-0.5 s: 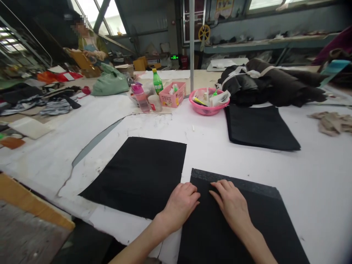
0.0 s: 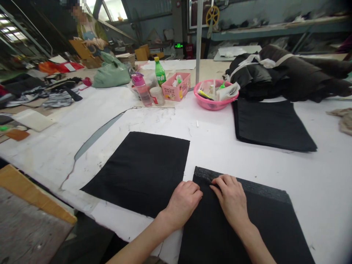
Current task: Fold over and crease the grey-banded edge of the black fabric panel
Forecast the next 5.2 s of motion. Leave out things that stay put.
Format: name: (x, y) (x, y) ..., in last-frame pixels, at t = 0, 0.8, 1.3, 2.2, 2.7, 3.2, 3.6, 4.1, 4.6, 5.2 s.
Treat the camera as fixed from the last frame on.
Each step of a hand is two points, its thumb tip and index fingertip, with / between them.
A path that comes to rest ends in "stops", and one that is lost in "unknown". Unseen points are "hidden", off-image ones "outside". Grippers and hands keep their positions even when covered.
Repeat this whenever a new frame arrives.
black fabric panel with grey-banded edge: (244, 224) (243, 226) (242, 229) (242, 234) (243, 224) (243, 222) (244, 222) (247, 225) (250, 227) (250, 228)
left hand: (201, 197)/(203, 196) (207, 183)/(207, 182) (203, 186)/(198, 182) (202, 187)/(198, 180) (199, 184)/(191, 177) (199, 176)/(199, 176) (198, 175)/(199, 177) (198, 178)/(199, 179) stops
right hand: (213, 184)/(214, 185) (215, 187)/(213, 187) (253, 198)/(262, 199) (209, 183)/(210, 176) (210, 181)/(207, 180) (210, 181)/(207, 179) (211, 181)/(206, 178) (211, 181)/(205, 178) stops

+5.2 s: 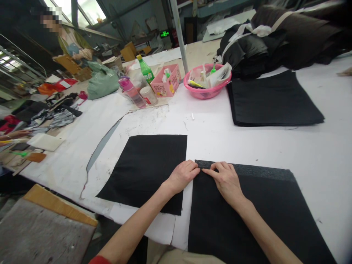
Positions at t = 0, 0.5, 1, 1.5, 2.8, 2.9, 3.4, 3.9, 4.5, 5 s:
black fabric panel with grey-banded edge: (251, 212) (252, 212) (253, 213) (253, 214) (254, 215) (254, 216) (253, 218) (254, 220) stops
left hand: (198, 172)/(199, 171) (194, 171)/(196, 170) (199, 175)/(203, 169) (199, 176)/(205, 170) (206, 179)/(212, 172) (207, 179)/(214, 172) (209, 180)/(218, 172) (213, 180)/(223, 173) (219, 181)/(228, 174) (225, 182)/(235, 175)
right hand: (211, 173)/(203, 168) (210, 174)/(203, 170) (211, 173)/(205, 169) (218, 175)/(211, 171) (225, 176)/(217, 172) (225, 176)/(217, 172) (235, 176)/(227, 173) (238, 177)/(229, 174) (245, 179)/(235, 175) (254, 179)/(244, 176)

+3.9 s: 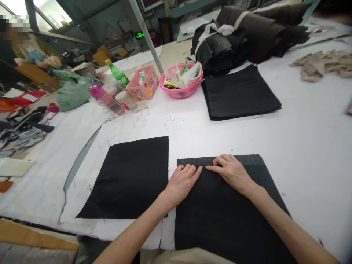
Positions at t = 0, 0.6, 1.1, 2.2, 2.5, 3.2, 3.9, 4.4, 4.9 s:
black fabric panel with grey-banded edge: (230, 205) (232, 207) (232, 206) (232, 206) (233, 205) (233, 205) (233, 205) (233, 202) (233, 198)
left hand: (194, 176)/(202, 167) (199, 176)/(207, 167) (204, 175)/(213, 167) (207, 175)/(215, 167) (210, 176)/(219, 167) (215, 175)/(224, 167) (217, 175)/(228, 167) (215, 181)/(222, 174) (215, 181)/(221, 173)
right hand: (215, 169)/(207, 167) (221, 169)/(212, 168) (229, 168)/(220, 167) (227, 168)/(219, 167) (229, 168)/(222, 167) (237, 168)/(229, 167) (243, 168)/(232, 167) (243, 168)/(232, 165) (244, 165)/(237, 160)

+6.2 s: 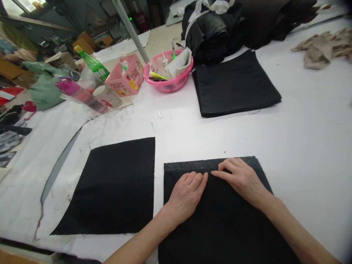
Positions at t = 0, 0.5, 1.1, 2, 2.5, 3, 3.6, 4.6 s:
left hand: (200, 186)/(208, 174) (203, 184)/(211, 174) (205, 183)/(215, 173) (211, 181)/(224, 171) (216, 181)/(229, 172) (222, 181)/(236, 172) (228, 181)/(243, 172) (240, 181)/(254, 172)
right hand: (222, 173)/(213, 173) (227, 175)/(218, 173) (231, 174)/(221, 173) (246, 174)/(235, 171) (247, 175)/(236, 172) (256, 176)/(244, 171) (264, 175)/(251, 171) (272, 177)/(259, 172)

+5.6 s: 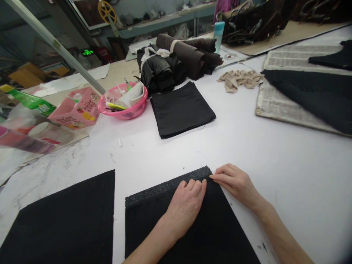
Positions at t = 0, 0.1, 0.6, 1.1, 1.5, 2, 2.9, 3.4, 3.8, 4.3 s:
black fabric panel with grey-banded edge: (183, 230) (183, 231) (184, 231) (183, 231) (183, 231) (184, 232) (184, 234) (184, 236) (184, 242) (183, 245)
left hand: (197, 194)/(207, 180) (197, 193)/(207, 180) (198, 193)/(208, 179) (201, 191)/(210, 178) (202, 192)/(211, 178) (203, 191)/(211, 177) (200, 203)/(212, 176) (202, 200)/(213, 176) (204, 198)/(210, 181) (188, 225)/(193, 207)
right hand: (218, 179)/(212, 177) (219, 178)/(213, 178) (220, 179)/(213, 180) (220, 179)/(214, 178) (220, 178)/(214, 178) (223, 178)/(214, 178) (224, 173)/(216, 174) (224, 173)/(216, 174) (223, 175)/(216, 172) (209, 185)/(203, 181)

